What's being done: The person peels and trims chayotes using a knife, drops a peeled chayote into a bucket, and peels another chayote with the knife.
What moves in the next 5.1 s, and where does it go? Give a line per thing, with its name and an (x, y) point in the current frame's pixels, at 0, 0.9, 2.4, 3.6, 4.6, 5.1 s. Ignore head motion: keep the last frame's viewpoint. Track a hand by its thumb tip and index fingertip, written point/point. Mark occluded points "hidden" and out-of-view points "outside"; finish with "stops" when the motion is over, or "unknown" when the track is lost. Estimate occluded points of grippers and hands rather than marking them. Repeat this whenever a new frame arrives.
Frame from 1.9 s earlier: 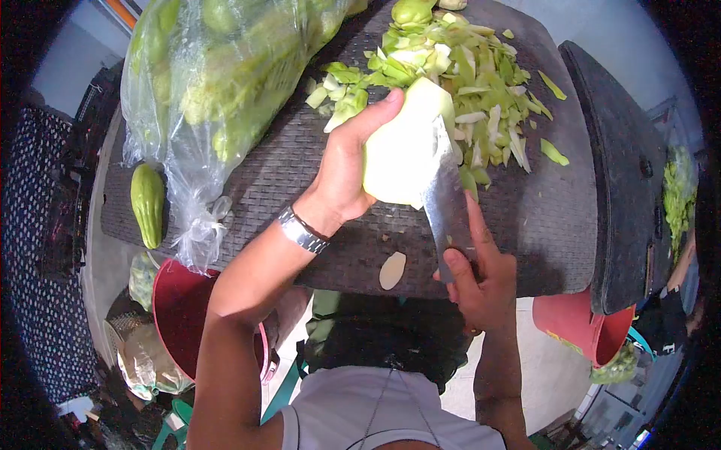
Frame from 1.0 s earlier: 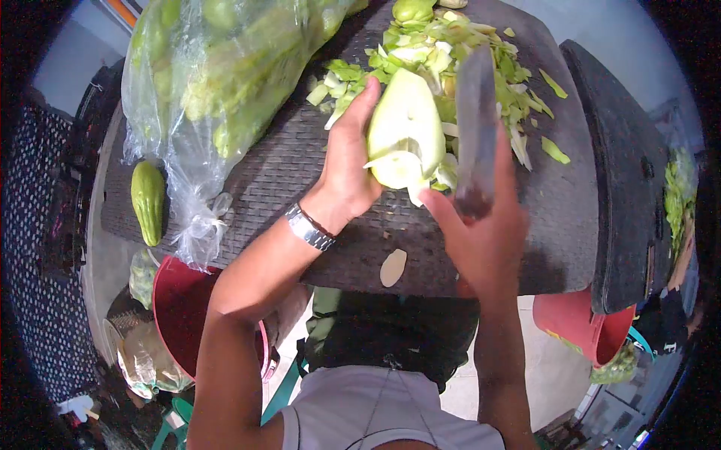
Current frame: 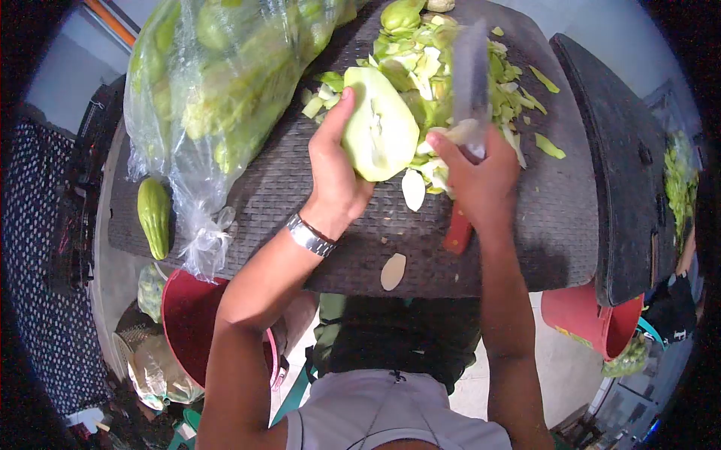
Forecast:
knife with orange-red handle: (469, 112) (380, 195) (375, 203) (378, 188) (384, 183) (377, 188)
peeled chayote half: (379, 124) (342, 118) (338, 118) (366, 126) (362, 130) (356, 126)
left hand: (342, 88)/(377, 87) (291, 93)/(337, 85) (278, 97)/(326, 85) (314, 93)/(363, 91) (295, 90)/(353, 92) (290, 89)/(350, 89)
right hand: (439, 139)/(457, 137) (411, 265)/(403, 218) (412, 274)/(399, 232) (404, 256)/(399, 208) (408, 252)/(403, 205) (405, 258)/(399, 211)

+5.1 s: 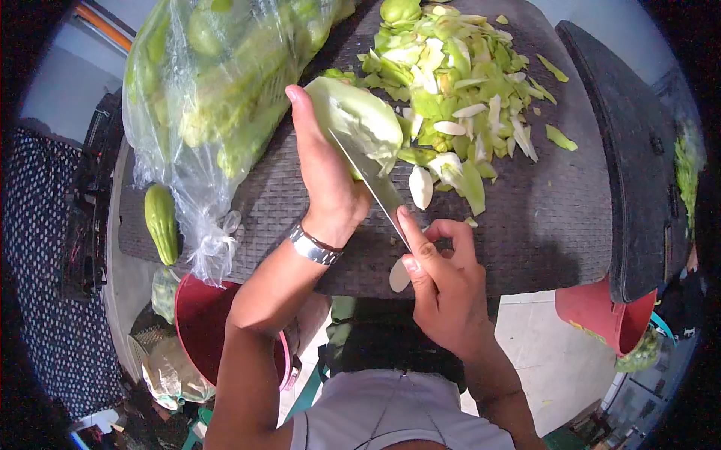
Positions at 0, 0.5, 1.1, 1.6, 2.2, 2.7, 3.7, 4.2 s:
knife with orange-red handle: (381, 189) (435, 192) (437, 96) (407, 96) (431, 74) (404, 86) (436, 70) (431, 71)
peeled chayote half: (356, 125) (361, 128) (356, 124) (338, 120) (357, 121) (378, 131) (395, 143) (403, 139)
left hand: (284, 91)/(348, 87) (296, 85)/(350, 84) (319, 86)/(350, 81) (321, 97)/(334, 75) (302, 81)/(351, 76) (340, 83)/(380, 84) (357, 92)/(398, 94) (391, 123)/(417, 105)
right hand: (411, 260)/(404, 213) (448, 228)/(438, 207) (421, 139)/(446, 120) (374, 142)/(389, 144) (406, 133)/(437, 114) (385, 149)/(424, 120) (416, 114)/(456, 99) (422, 107)/(459, 104)

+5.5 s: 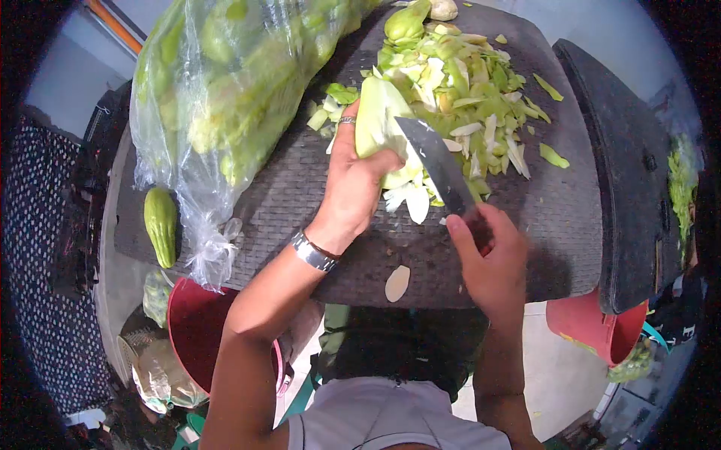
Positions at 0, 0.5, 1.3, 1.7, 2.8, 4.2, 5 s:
knife with orange-red handle: (445, 178) (440, 172) (448, 120) (440, 87) (473, 80) (470, 98) (487, 89)
peeled chayote half: (385, 130) (386, 132) (407, 148) (399, 147) (413, 168) hidden hidden
left hand: (399, 161)/(377, 98) (400, 162)/(375, 98) (391, 127)/(406, 119) (370, 113)/(401, 110) (400, 130)/(428, 143) (267, 322)/(266, 322) (170, 224)/(151, 214)
right hand: (454, 222)/(470, 216) (443, 215)/(458, 211) (421, 175)/(446, 167) (416, 143)/(449, 139) (467, 123)/(490, 132) (472, 126)/(478, 121) (485, 133)/(477, 116)

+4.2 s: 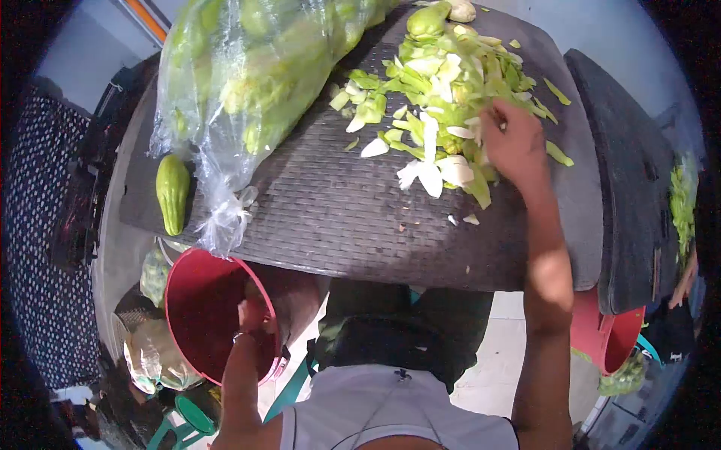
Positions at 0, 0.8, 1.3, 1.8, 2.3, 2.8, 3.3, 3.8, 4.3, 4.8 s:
knife with orange-red handle: (484, 90) (500, 83) (510, 91) (499, 84) (523, 90) (511, 88) (442, 128) (423, 152) (417, 174) (424, 152)
long green chayote: (172, 193) (171, 186) (124, 202) (388, 142) (440, 93) (408, 106) (415, 138) (437, 131) (433, 142) (447, 153)
left hand: (266, 305)/(265, 305) (183, 189)/(164, 179) (114, 192)/(120, 176) (328, 102)/(356, 101) (390, 71)/(425, 79) (403, 105)/(424, 103) (445, 166)/(432, 113) (438, 172)/(430, 135) (422, 169)/(420, 143) (443, 185)/(444, 152)
right hand: (485, 115)/(491, 112) (497, 122)/(490, 107) (494, 132)/(506, 119) (500, 107)/(498, 121) (500, 110)/(509, 121) (499, 114)/(511, 119) (446, 170)/(481, 118) (436, 188)/(462, 116) (432, 204)/(458, 121) (441, 187)/(456, 137)

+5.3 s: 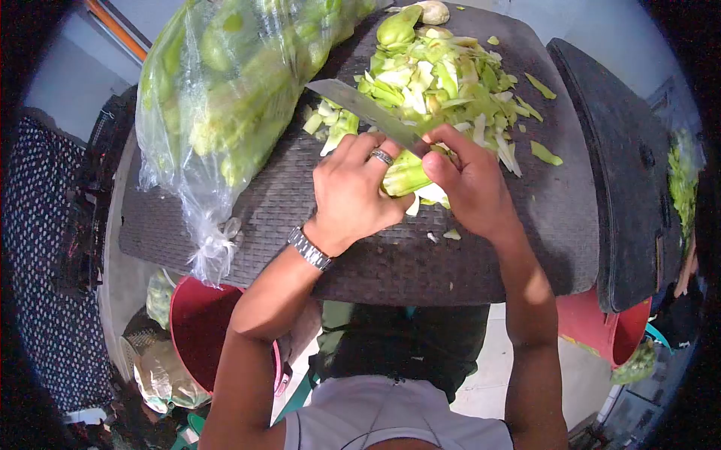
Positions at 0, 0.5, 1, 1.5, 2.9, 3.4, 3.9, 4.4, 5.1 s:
knife with orange-red handle: (389, 124) (447, 86) (478, 90) (548, 104) (396, 144) (378, 182) (452, 110) (419, 120) (416, 181)
long green chayote: (406, 173) (397, 163) (421, 190) (384, 159) (383, 165) (397, 147) (396, 152) (399, 166) (402, 184)
left hand: (403, 186)/(396, 153) (411, 190)/(400, 140) (411, 208)/(421, 164) (402, 196)/(393, 147) (413, 188)/(403, 147) (419, 188)/(386, 127) (411, 193)/(401, 129) (420, 196)/(408, 140) (397, 222)/(414, 172)
right hand: (414, 163)/(429, 148) (460, 123)/(460, 130) (443, 145)/(450, 157) (497, 114)/(491, 129) (404, 185)/(441, 151) (384, 216)/(437, 185) (451, 138)/(486, 144) (434, 150)/(465, 158) (426, 203)/(468, 167)

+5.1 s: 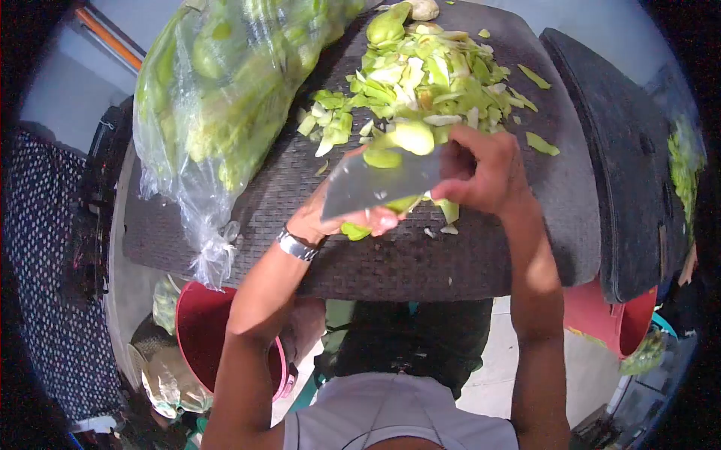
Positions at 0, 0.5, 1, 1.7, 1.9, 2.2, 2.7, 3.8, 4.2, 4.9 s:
knife with orange-red handle: (408, 177) (389, 200) (415, 113) (367, 149) (364, 167) (386, 151) (447, 84) (417, 100) (407, 108) (390, 118)
long green chayote: (394, 180) (392, 164) (372, 163) (365, 168) (374, 164) (376, 169) (375, 169) (355, 151) (357, 151) (359, 143)
left hand: (390, 218)/(407, 167) (400, 200)/(414, 166) (381, 191)/(396, 142) (335, 125)/(385, 142) (350, 128)/(404, 144) (338, 136)/(400, 155) (324, 136)/(400, 147) (318, 111)/(381, 125) (317, 112)/(383, 130) (321, 109)/(363, 109)
right hand: (418, 198)/(461, 161) (410, 219)/(441, 167) (444, 127)/(465, 123) (390, 183)/(425, 167) (382, 202)/(428, 173) (403, 182)/(445, 157) (461, 121)/(484, 127) (433, 125)/(468, 146) (420, 138)/(457, 144) (395, 173)/(430, 160)

